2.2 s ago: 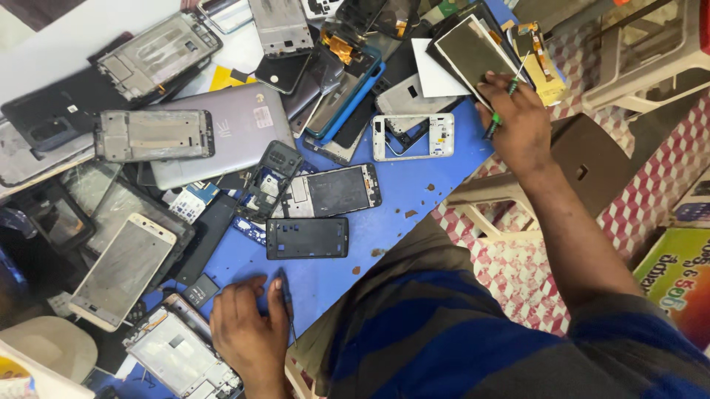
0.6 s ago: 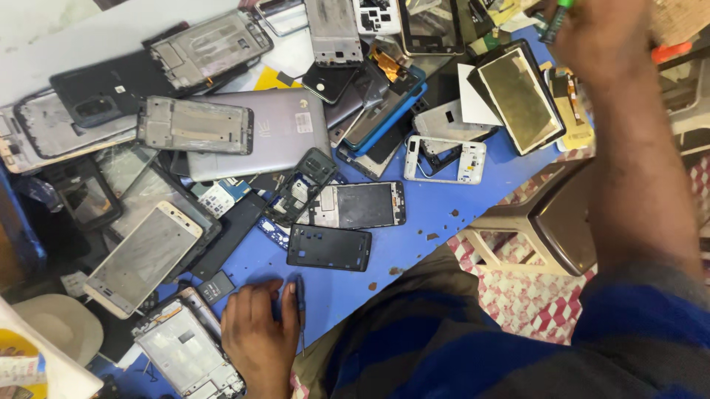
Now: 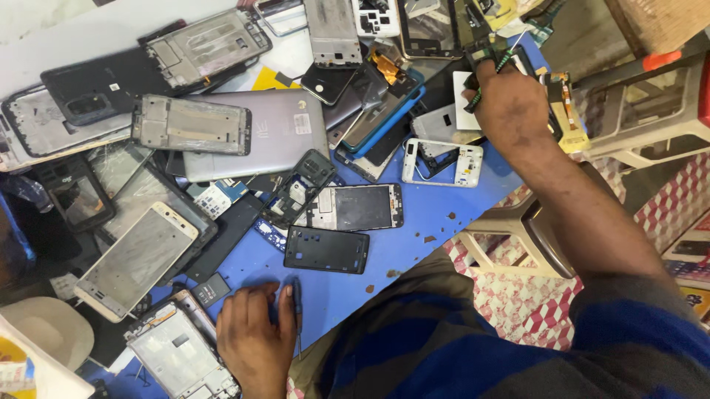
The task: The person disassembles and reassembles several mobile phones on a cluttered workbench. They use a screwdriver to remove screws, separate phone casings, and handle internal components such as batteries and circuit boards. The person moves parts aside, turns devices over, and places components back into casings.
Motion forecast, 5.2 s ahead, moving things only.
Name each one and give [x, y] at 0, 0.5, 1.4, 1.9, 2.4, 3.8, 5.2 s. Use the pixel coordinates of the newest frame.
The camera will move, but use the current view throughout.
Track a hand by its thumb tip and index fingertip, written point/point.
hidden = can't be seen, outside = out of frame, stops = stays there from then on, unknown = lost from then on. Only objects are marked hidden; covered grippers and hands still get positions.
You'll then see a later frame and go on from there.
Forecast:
green-handled screwdriver: [494, 73] [450, 38] [474, 14] outside outside hidden outside
gold-edged black phone frame: [428, 27] [432, 28] outside outside outside [443, 84] [443, 84]
right hand: [467, 91]/[489, 81] [437, 67]/[427, 22] [474, 14]/outside outside outside unknown

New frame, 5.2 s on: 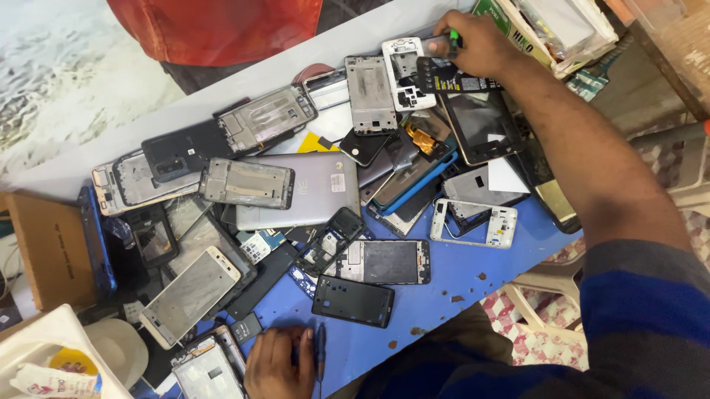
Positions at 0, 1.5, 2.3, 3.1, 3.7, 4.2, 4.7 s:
green-handled screwdriver: [454, 40] [464, 46] [480, 50] [461, 206] [445, 237] [446, 236] [476, 221]
silver phone midframe with black rim: hidden [436, 65] [416, 102] [385, 241] [365, 257] [370, 265] [396, 237]
left hand: [307, 329]/[300, 336] [308, 331]/[301, 335] [310, 331]/[302, 334] [350, 295]/[325, 278] [347, 262]/[330, 256] [344, 264]/[332, 266] [300, 265]/[295, 264]
right hand: [433, 49]/[439, 33] [447, 55]/[450, 37] [449, 67]/[456, 55] [427, 216]/[441, 202] [409, 249]/[424, 234] [413, 247]/[427, 233] [440, 225]/[455, 213]

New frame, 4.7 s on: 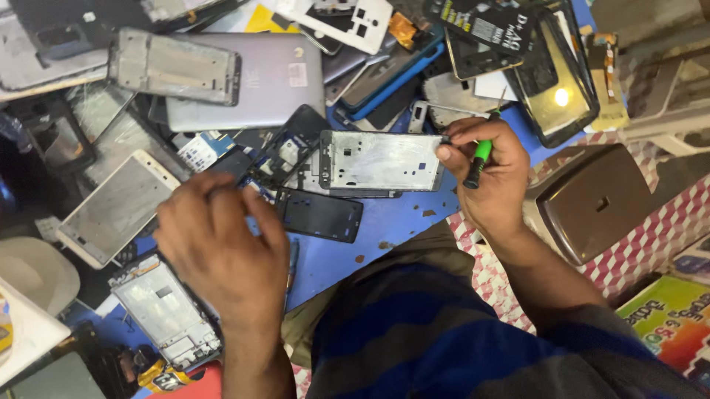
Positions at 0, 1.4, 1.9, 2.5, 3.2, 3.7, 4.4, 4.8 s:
green-handled screwdriver: [483, 152] [450, 171] [508, 180] [460, 193] [411, 176] [424, 177] [412, 192] [415, 193]
silver phone midframe with black rim: [383, 161] [347, 188] [414, 185] [380, 219] [352, 185] [374, 180] [359, 200] [361, 200]
small black phone housing: [318, 215] [318, 215] [317, 218] [307, 253] [292, 264] [268, 253] [240, 268] [240, 268]
black plastic inner phone frame: [288, 149] [288, 149] [288, 149] [288, 149] [288, 149] [288, 149] [288, 149] [282, 170]
dark phone chassis with silver end: [341, 180] [341, 180] [341, 180] [341, 180] [341, 180] [341, 180] [341, 180] [311, 173]
left hand: [262, 186]/[254, 184] [211, 266]/[182, 263] [304, 256]/[280, 219] [313, 280]/[279, 236] [306, 282]/[264, 243] [286, 271]/[246, 233] [327, 254]/[306, 217] [303, 238]/[310, 200]
right hand: [438, 152]/[460, 139] [413, 172]/[431, 162] [478, 171]/[491, 164] [439, 187]/[441, 179] [404, 178]/[386, 160] [396, 195]/[395, 173] [416, 213]/[385, 198] [420, 209]/[387, 197]

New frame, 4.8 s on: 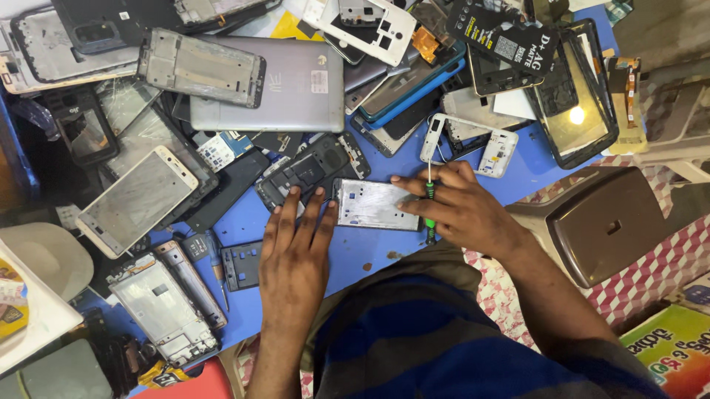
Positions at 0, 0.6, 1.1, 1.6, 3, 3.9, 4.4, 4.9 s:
green-handled screwdriver: [429, 202] [414, 218] [426, 214] [397, 76] [431, 24] outside hidden hidden
white phone midframe: [361, 24] [361, 24] [361, 24] [361, 24] [400, 24] [399, 20] hidden hidden
left hand: [318, 240]/[328, 204] [312, 233]/[318, 199] [319, 234]/[320, 209] [318, 243]/[310, 232] [312, 237]/[301, 225] [311, 235]/[303, 225] [309, 238]/[300, 228] [310, 240]/[302, 230]
right hand: [432, 217]/[402, 204] [399, 241]/[386, 222] [407, 237]/[395, 220] [369, 115]/[363, 91] [405, 38]/outside outside outside unknown

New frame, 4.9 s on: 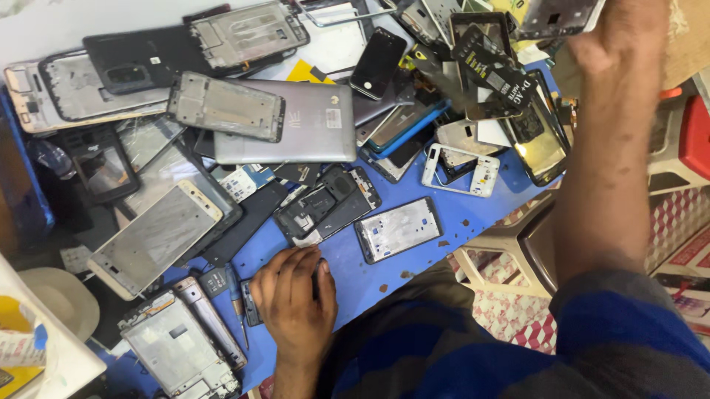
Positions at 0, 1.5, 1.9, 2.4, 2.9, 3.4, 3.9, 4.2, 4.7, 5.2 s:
green-handled screwdriver: hidden [372, 161] [237, 94] [288, 114] [387, 176] [402, 182] [410, 173] [436, 159] stops
grey phone midframe with tan strips: [226, 107] [226, 107] [198, 102] [238, 139] [345, 202] [353, 214] [352, 213] [355, 208] [360, 209] [362, 211]
left hand: [322, 262]/[315, 252] [314, 264]/[304, 262] [314, 269]/[306, 269] [318, 279]/[303, 272] [335, 248]/[278, 227] [346, 251]/[300, 224] [345, 252]/[291, 225] [345, 250]/[288, 223] [346, 248]/[295, 222] [347, 253]/[297, 224]

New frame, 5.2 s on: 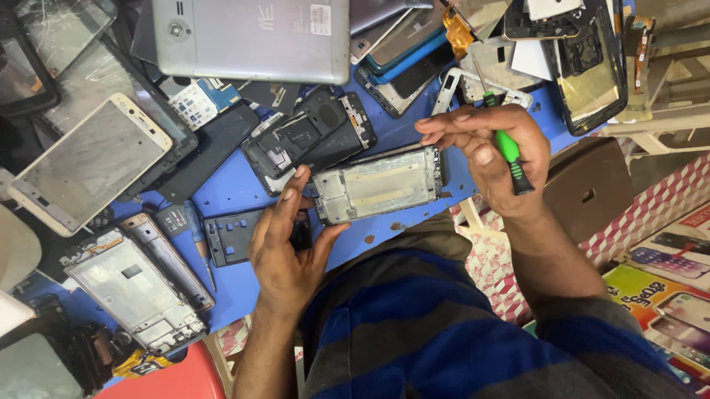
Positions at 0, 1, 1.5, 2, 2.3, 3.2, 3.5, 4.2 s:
green-handled screwdriver: [503, 136] outside outside outside outside outside outside outside
grey phone midframe with tan strips: [377, 184] [361, 189] [367, 192] [359, 191] [358, 190] [358, 195] [358, 201] [361, 205]
worn grey phone chassis: hidden hidden outside outside outside [321, 9] [316, 25] hidden
black phone back cover: hidden hidden outside outside outside [237, 33] [226, 42] [222, 4]
silver tablet back: [253, 33] [253, 33] [253, 33] [263, 36] [300, 77] [337, 117] stops
dark teal phone back with camera cutout: hidden hidden outside outside outside [163, 65] [149, 71] [153, 30]
left hand: [349, 223]/[288, 188] [352, 231]/[303, 204] [362, 235]/[317, 205] [360, 232]/[312, 205] [359, 230]/[312, 201] [354, 232]/[309, 197] [356, 237]/[312, 203] [358, 239]/[318, 209]
right hand: [480, 153]/[463, 124] [349, 10]/outside outside outside outside [368, 43]/[339, 5] [336, 54]/outside [258, 64]/outside

